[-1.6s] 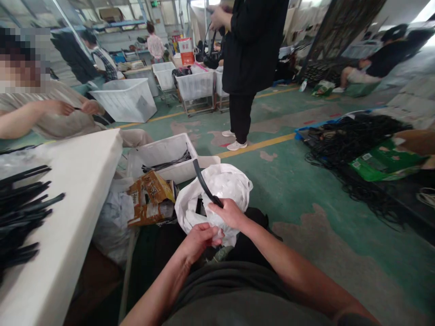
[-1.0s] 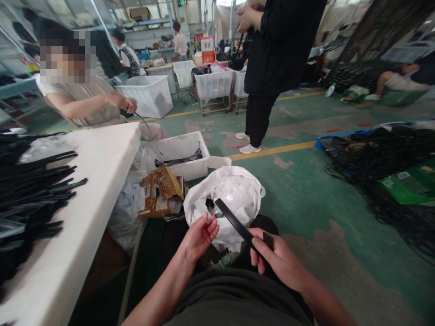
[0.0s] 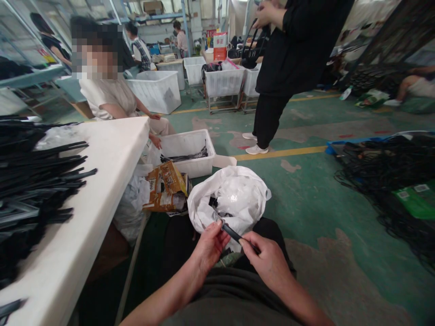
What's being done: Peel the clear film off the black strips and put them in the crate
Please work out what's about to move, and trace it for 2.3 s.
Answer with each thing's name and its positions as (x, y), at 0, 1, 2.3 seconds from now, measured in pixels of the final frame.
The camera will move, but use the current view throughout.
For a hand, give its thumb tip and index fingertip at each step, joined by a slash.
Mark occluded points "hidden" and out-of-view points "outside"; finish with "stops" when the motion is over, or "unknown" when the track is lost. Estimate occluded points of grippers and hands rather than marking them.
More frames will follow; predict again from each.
black strip: (237, 237) (177, 258) (200, 249)
clear film sleeve: (217, 218) (146, 252) (176, 239)
left hand: (222, 221)/(221, 225) (168, 258)/(171, 259) (199, 246)/(201, 246)
right hand: (241, 239)/(241, 247) (183, 260)/(190, 268) (201, 237)/(207, 251)

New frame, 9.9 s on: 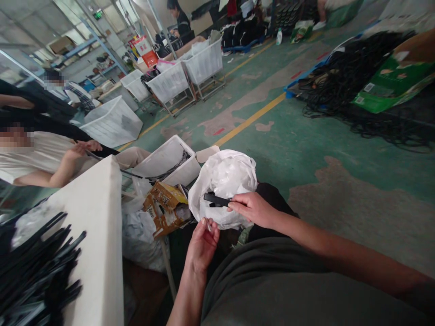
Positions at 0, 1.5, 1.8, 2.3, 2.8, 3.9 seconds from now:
black strip: (222, 201) (171, 290) (197, 280) (196, 263) (197, 258) (211, 243)
clear film sleeve: (209, 224) (134, 287) (168, 272) (164, 288) (172, 272) (174, 261)
left hand: (206, 218)/(207, 220) (145, 303)/(142, 307) (182, 286)/(187, 293) (184, 271)/(186, 276) (196, 257)/(197, 258) (189, 254)/(195, 251)
right hand: (230, 207)/(230, 215) (177, 285)/(190, 286) (200, 276)/(212, 279) (199, 254)/(209, 257) (201, 250)/(208, 254) (222, 236)/(234, 238)

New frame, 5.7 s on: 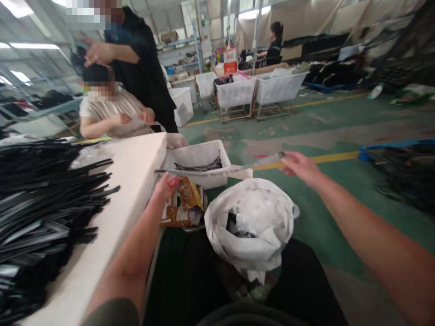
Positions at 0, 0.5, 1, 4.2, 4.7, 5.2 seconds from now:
left hand: (170, 174)/(175, 177) (198, 228)/(197, 224) (212, 252)/(211, 251) unknown
right hand: (281, 160)/(279, 163) (250, 210)/(249, 209) (242, 221)/(244, 222) unknown

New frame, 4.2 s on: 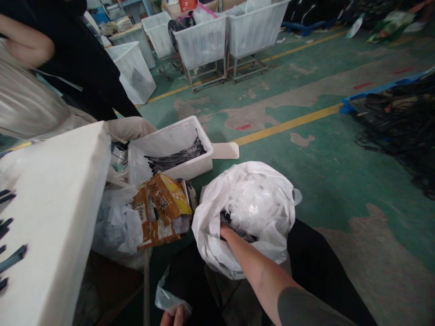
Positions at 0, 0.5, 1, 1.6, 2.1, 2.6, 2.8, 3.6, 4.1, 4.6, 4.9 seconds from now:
clear film sleeve: hidden hidden (167, 302) (174, 314) outside hidden hidden outside outside outside hidden
black strip: hidden hidden hidden (247, 212) outside hidden hidden outside outside outside hidden

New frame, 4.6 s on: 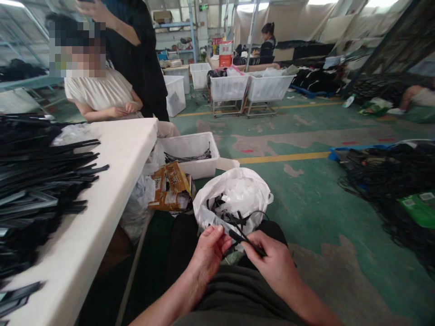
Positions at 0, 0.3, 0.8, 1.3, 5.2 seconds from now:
clear film sleeve: (215, 221) (158, 216) (165, 238) (168, 239) hidden
black strip: (238, 238) (207, 241) (192, 254) (199, 251) hidden
black strip: (252, 244) (224, 226) (251, 245) (250, 232) hidden
left hand: (223, 225)/(221, 228) (181, 228)/(180, 226) (179, 248)/(180, 248) (185, 247)/(185, 247) (226, 208)/(224, 206)
right hand: (245, 241)/(247, 249) (224, 245)/(228, 257) (197, 255)/(204, 265) (204, 249)/(212, 260) unknown

